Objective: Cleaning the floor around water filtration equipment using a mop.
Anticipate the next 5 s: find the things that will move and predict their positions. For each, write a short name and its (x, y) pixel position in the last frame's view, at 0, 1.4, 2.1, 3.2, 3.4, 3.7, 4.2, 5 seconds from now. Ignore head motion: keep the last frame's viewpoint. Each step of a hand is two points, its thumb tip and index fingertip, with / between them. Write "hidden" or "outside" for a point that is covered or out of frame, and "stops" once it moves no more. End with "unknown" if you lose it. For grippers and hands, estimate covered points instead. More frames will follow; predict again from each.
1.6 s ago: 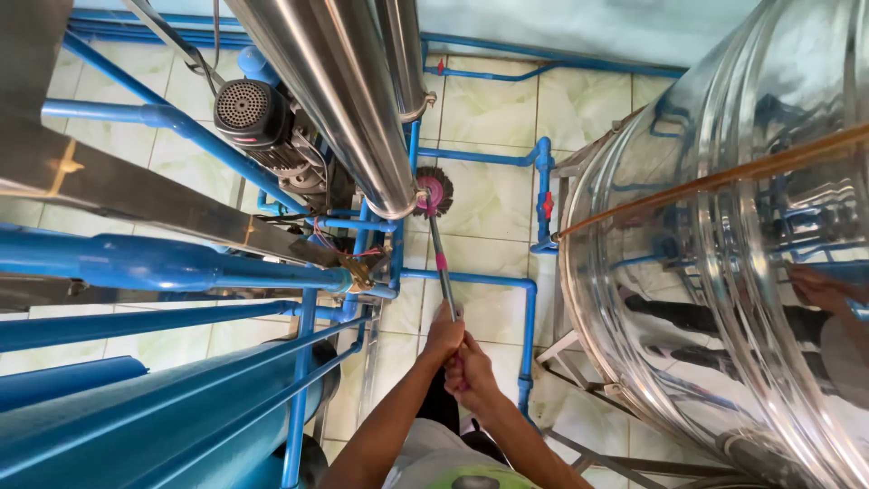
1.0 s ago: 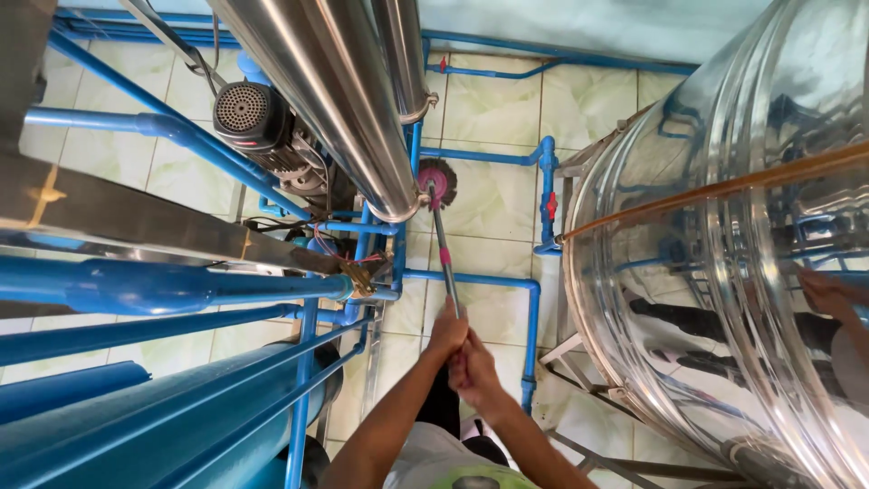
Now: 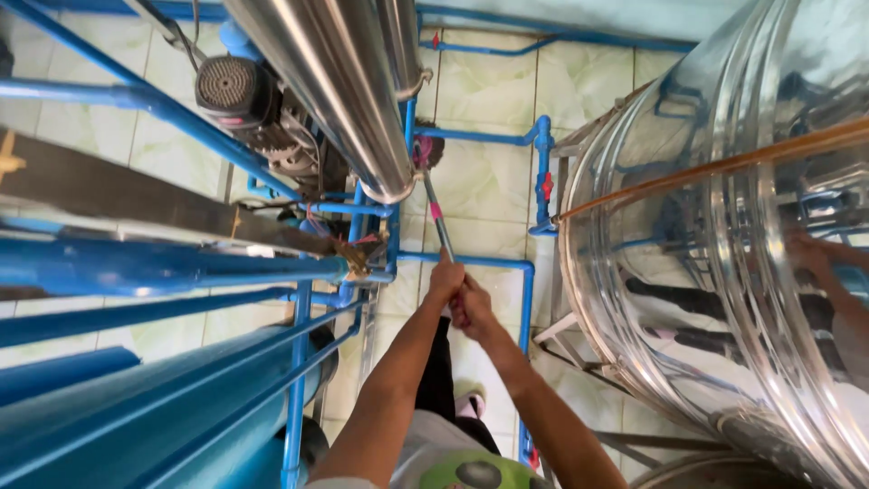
spin mop with round pink head: (436, 211) (419, 328) (435, 340) (450, 338) (439, 330) (403, 308) (411, 323) (413, 367)
left hand: (460, 264)/(441, 246) (460, 400)/(455, 391) (451, 410)/(434, 371) (445, 392)/(442, 361) (440, 384)/(439, 356) (379, 378)/(383, 374) (379, 405)/(384, 401) (348, 455)/(352, 454)
right hand: (459, 280)/(453, 270) (449, 439)/(447, 421) (446, 442)/(441, 431) (423, 420)/(424, 422) (424, 410)/(423, 405) (412, 385)/(404, 379) (392, 364)/(384, 375) (375, 399)/(366, 397)

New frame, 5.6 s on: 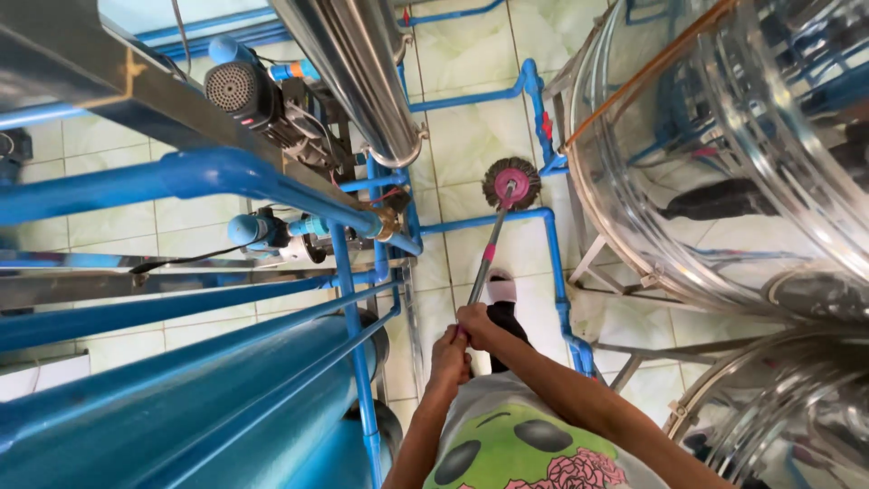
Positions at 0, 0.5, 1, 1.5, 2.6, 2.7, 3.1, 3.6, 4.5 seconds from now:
spin mop with round pink head: (489, 253) (502, 134) (480, 163) (474, 227) (430, 82) (417, 85) (444, 61) (465, 44) (445, 118)
left hand: (460, 327)/(469, 333) (487, 201)/(493, 199) (478, 238)/(477, 234) (471, 304)/(470, 292) (447, 124)/(449, 126) (442, 124)/(446, 128) (486, 96)/(467, 96) (470, 88)/(476, 93) (449, 205)/(451, 196)
right hand: (460, 311)/(456, 315) (478, 218)/(480, 222) (472, 228)/(481, 232) (467, 264)/(473, 266) (451, 151)/(448, 151) (437, 135)/(434, 134) (468, 106)/(466, 103) (470, 88)/(468, 85) (449, 179)/(448, 183)

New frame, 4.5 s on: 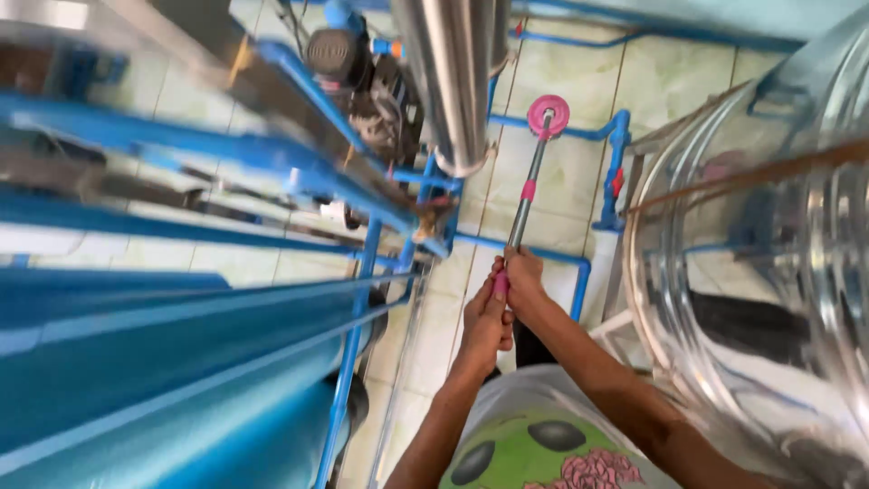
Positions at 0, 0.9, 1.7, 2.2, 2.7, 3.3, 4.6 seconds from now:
spin mop with round pink head: (528, 190) (509, 251) (477, 339) (451, 324) (507, 328) (549, 301) (558, 287)
left hand: (499, 288)/(504, 275) (502, 309)/(509, 324) (453, 402)/(455, 370) (435, 367)/(435, 365) (491, 407)/(495, 401) (536, 362)/(527, 354) (563, 354)/(549, 347)
right hand: (506, 247)/(504, 251) (495, 300)/(499, 318) (440, 429)/(430, 430) (403, 405)/(402, 407) outside/(478, 469) (533, 389)/(534, 377) (565, 377)/(566, 363)

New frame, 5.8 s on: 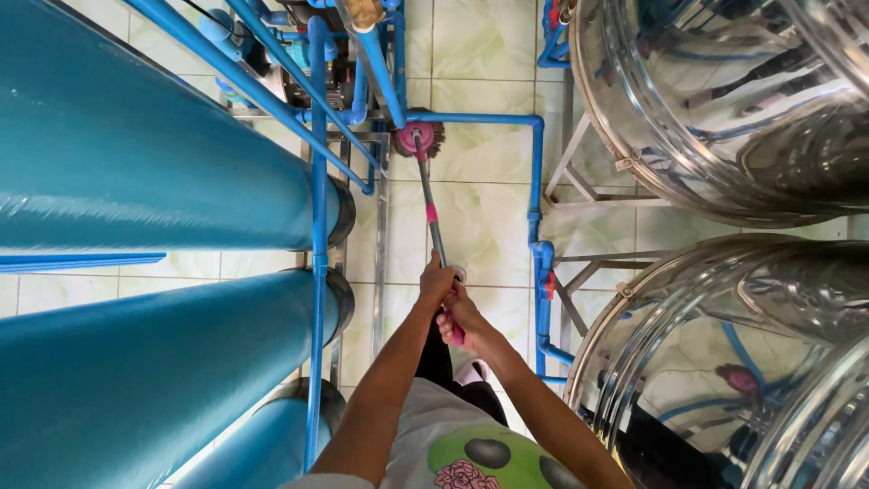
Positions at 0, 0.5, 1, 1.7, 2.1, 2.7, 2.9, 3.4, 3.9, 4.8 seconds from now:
spin mop with round pink head: (432, 213) (472, 233) (459, 196) (454, 202) (491, 227) (565, 192) (569, 160) (563, 145) (508, 210) (502, 222)
left hand: (452, 271)/(436, 250) (506, 285)/(485, 267) (480, 239)/(472, 233) (460, 229)/(454, 245) (513, 273)/(508, 271) (569, 247)/(564, 245) (572, 211)/(566, 210) (560, 197)/(557, 199) (508, 260)/(512, 270) (509, 269)/(508, 278)
right hand: (447, 294)/(444, 285) (507, 317)/(501, 299) (481, 256)/(477, 253) (453, 242)/(454, 247) (515, 286)/(515, 289) (570, 255)/(570, 250) (572, 215)/(574, 213) (576, 189)/(563, 189) (496, 251)/(490, 261) (491, 257)/(493, 262)

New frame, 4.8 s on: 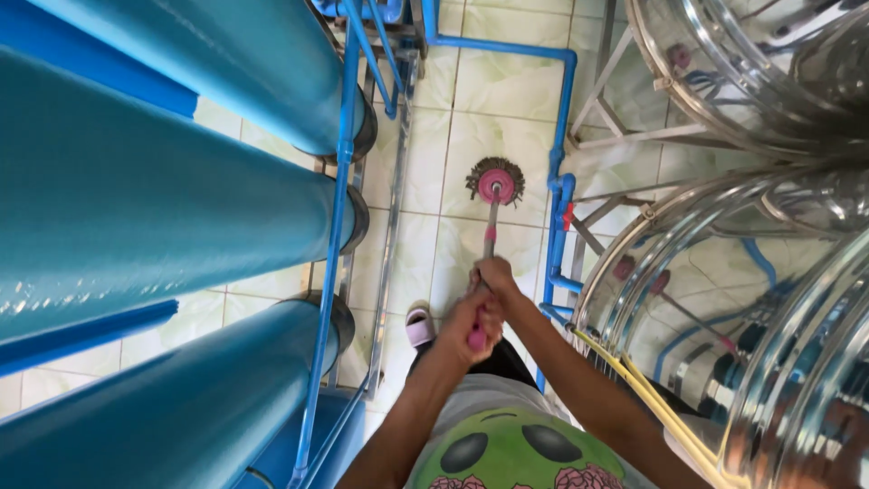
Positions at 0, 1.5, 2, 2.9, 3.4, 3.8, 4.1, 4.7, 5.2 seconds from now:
spin mop with round pink head: (490, 234) (518, 224) (551, 173) (512, 247) (480, 203) (473, 167) (475, 151) (489, 78) (495, 95)
left hand: (489, 291)/(486, 301) (504, 295)/(503, 310) (541, 243)/(537, 234) (490, 329)/(492, 328) (472, 285)/(482, 282) (470, 247)/(479, 249) (477, 222)/(487, 222) (488, 145)/(501, 144) (502, 173)/(498, 191)
right hand: (476, 266)/(477, 274) (500, 258)/(498, 259) (533, 212)/(546, 202) (493, 284)/(497, 276) (472, 248)/(476, 236) (474, 219)/(468, 219) (478, 199)/(479, 202) (490, 127)/(492, 132) (516, 155)/(499, 170)

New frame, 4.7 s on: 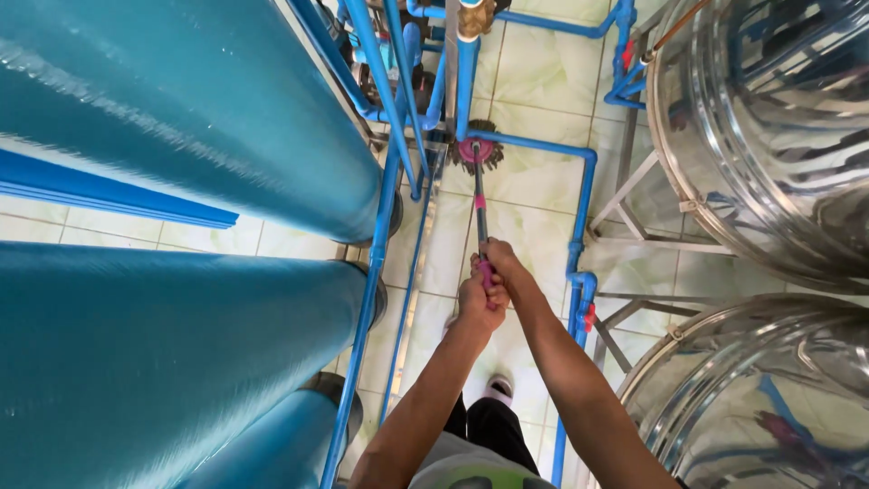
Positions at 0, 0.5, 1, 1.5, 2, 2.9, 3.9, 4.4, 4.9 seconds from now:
spin mop with round pink head: (479, 202) (484, 225) (491, 317) (475, 304) (488, 297) (543, 384) outside outside outside
left hand: (475, 269)/(488, 271) (486, 307)/(481, 320) (514, 384)/(512, 379) (502, 354)/(511, 362) (507, 357)/(497, 348) (529, 452)/(529, 446) outside outside outside
right hand: (479, 245)/(480, 250) (502, 283)/(484, 298) (515, 423)/(511, 409) (504, 382)/(504, 366) (517, 390)/(514, 372) outside/(532, 474) outside outside outside

